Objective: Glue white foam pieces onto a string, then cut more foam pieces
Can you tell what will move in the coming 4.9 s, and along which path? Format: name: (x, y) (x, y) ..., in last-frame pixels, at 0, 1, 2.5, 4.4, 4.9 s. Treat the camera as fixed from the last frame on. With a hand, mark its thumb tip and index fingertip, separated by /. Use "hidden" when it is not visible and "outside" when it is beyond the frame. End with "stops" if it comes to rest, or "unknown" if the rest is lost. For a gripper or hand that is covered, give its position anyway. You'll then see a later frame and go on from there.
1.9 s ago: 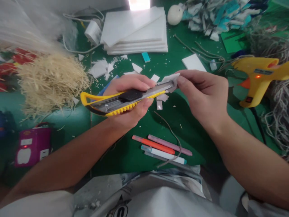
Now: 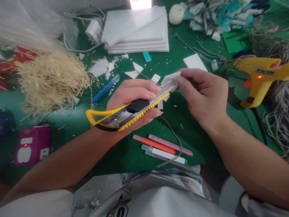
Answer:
yellow utility knife: (132, 110) (115, 95) (92, 79) hidden hidden
teal and white pointed foam piece: (171, 79) (173, 83) (166, 93) (164, 84) (164, 84)
left hand: (161, 108)/(157, 104) (107, 83)/(126, 80) unknown
right hand: (175, 77)/(171, 79) (175, 86)/(173, 84) (175, 92)/(173, 98) (170, 89)/(168, 85) (170, 89)/(168, 84)

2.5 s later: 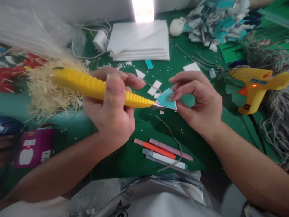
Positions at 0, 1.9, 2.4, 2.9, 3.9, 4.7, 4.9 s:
yellow utility knife: (104, 89) hidden hidden hidden (135, 122) stops
teal and white pointed foam piece: (167, 99) (165, 91) (165, 91) (166, 90) (167, 88) (168, 88) (171, 88)
right hand: (176, 99)/(174, 104) (171, 96)/(169, 92) (171, 96)/(169, 92) (172, 95)/(170, 92) (173, 93)/(172, 92) (171, 94)/(173, 83) (171, 97)/(173, 78)

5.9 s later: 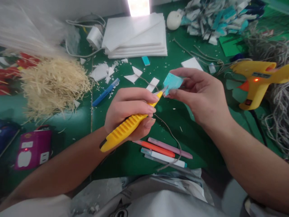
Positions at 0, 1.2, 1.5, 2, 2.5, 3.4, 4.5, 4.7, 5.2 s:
yellow utility knife: (133, 122) (136, 121) (137, 122) (138, 123) (139, 123) (142, 126) (148, 129) (152, 132) (152, 132)
left hand: (158, 122)/(152, 119) (158, 120)/(155, 115) (158, 121)/(156, 117) (160, 120)/(157, 117) (159, 122)/(159, 117) (161, 128)/(158, 120) (164, 124)/(163, 120) (165, 124)/(165, 124) (165, 124)/(164, 122)
right hand: (167, 94)/(170, 76) (168, 94)/(172, 77) (169, 92)/(173, 76) (168, 91)/(173, 75) (167, 90)/(172, 75) (168, 88)/(172, 73) (169, 89)/(173, 75) (168, 87)/(172, 75) (168, 87)/(171, 75)

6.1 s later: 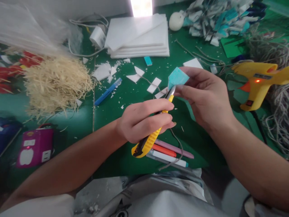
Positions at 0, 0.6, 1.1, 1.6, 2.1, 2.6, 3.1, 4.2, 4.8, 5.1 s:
yellow utility knife: (154, 130) (155, 129) (148, 122) (140, 117) (140, 118) (140, 120) (139, 121) (141, 122) stops
left hand: (167, 123)/(166, 122) (168, 124)/(169, 120) (164, 121)/(159, 119) (163, 113)/(157, 115) (162, 113)/(159, 114) (164, 113)/(158, 115) (162, 112)/(158, 113) (164, 114)/(162, 113) (164, 116)/(163, 114) (164, 118)/(162, 115)
right hand: (171, 87)/(175, 74) (171, 85)/(175, 74) (171, 90)/(177, 71) (169, 91)/(175, 71) (171, 92)/(176, 72) (171, 90)/(176, 73) (169, 88)/(173, 74) (172, 93)/(173, 75) (174, 89)/(175, 72) (178, 80)/(180, 78)

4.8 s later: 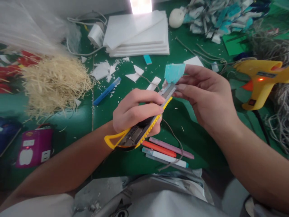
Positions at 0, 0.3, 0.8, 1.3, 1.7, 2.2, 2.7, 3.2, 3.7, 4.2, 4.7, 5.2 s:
yellow utility knife: (143, 124) (141, 124) (146, 127) (145, 126) (144, 127) (145, 128) (145, 131) (146, 129) (145, 128) (143, 127) (144, 127) (123, 93)
teal and white pointed foam piece: (174, 73) (175, 77) (175, 78) (173, 80) (174, 80) (175, 79) (175, 79) (174, 79) (174, 80) (174, 81) (173, 82) (167, 81)
left hand: (163, 116)/(162, 114) (163, 118)/(161, 116) (165, 122)/(166, 119) (165, 122)/(165, 118) (163, 124)/(164, 118) (165, 125)/(166, 119) (164, 126)/(166, 120) (164, 124)/(166, 119) (165, 124)/(166, 121) (164, 123)/(163, 118) (164, 124)/(164, 117) (155, 107)/(155, 91)
right hand: (174, 88)/(175, 70) (178, 79)/(180, 77) (177, 79)/(181, 82) (176, 83)/(180, 84) (177, 81)/(181, 82) (176, 81)/(181, 83) (178, 81)/(181, 83) (177, 80)/(181, 82) (176, 81)/(180, 84) (175, 83)/(180, 85) (174, 84)/(179, 86) (170, 92)/(172, 76)

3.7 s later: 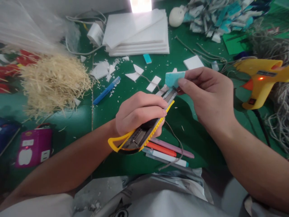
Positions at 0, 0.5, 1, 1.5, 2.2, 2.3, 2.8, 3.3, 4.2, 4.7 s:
yellow utility knife: (145, 127) (143, 127) (144, 127) (123, 92) (124, 82) (125, 82) (108, 76) (148, 89) (142, 83) (138, 86)
teal and white pointed foam piece: (174, 79) (174, 80) (173, 81) (168, 80) (167, 87) (167, 88) (171, 88) (166, 93) (160, 81) (153, 79)
left hand: (166, 123)/(166, 120) (164, 123)/(163, 118) (164, 123)/(164, 116) (155, 106)/(155, 91) (138, 74)/(134, 79) (138, 72)/(135, 78) (122, 67)/(122, 72) (166, 103)/(165, 85) (165, 85)/(157, 82) (158, 78)/(159, 83)
right hand: (177, 81)/(181, 83) (175, 82)/(180, 84) (174, 83)/(179, 85) (170, 91)/(172, 75) (168, 92)/(170, 79) (169, 93)/(170, 79) (173, 95)/(170, 80) (168, 101)/(165, 77) (171, 94)/(169, 76) (200, 72)/(214, 66)

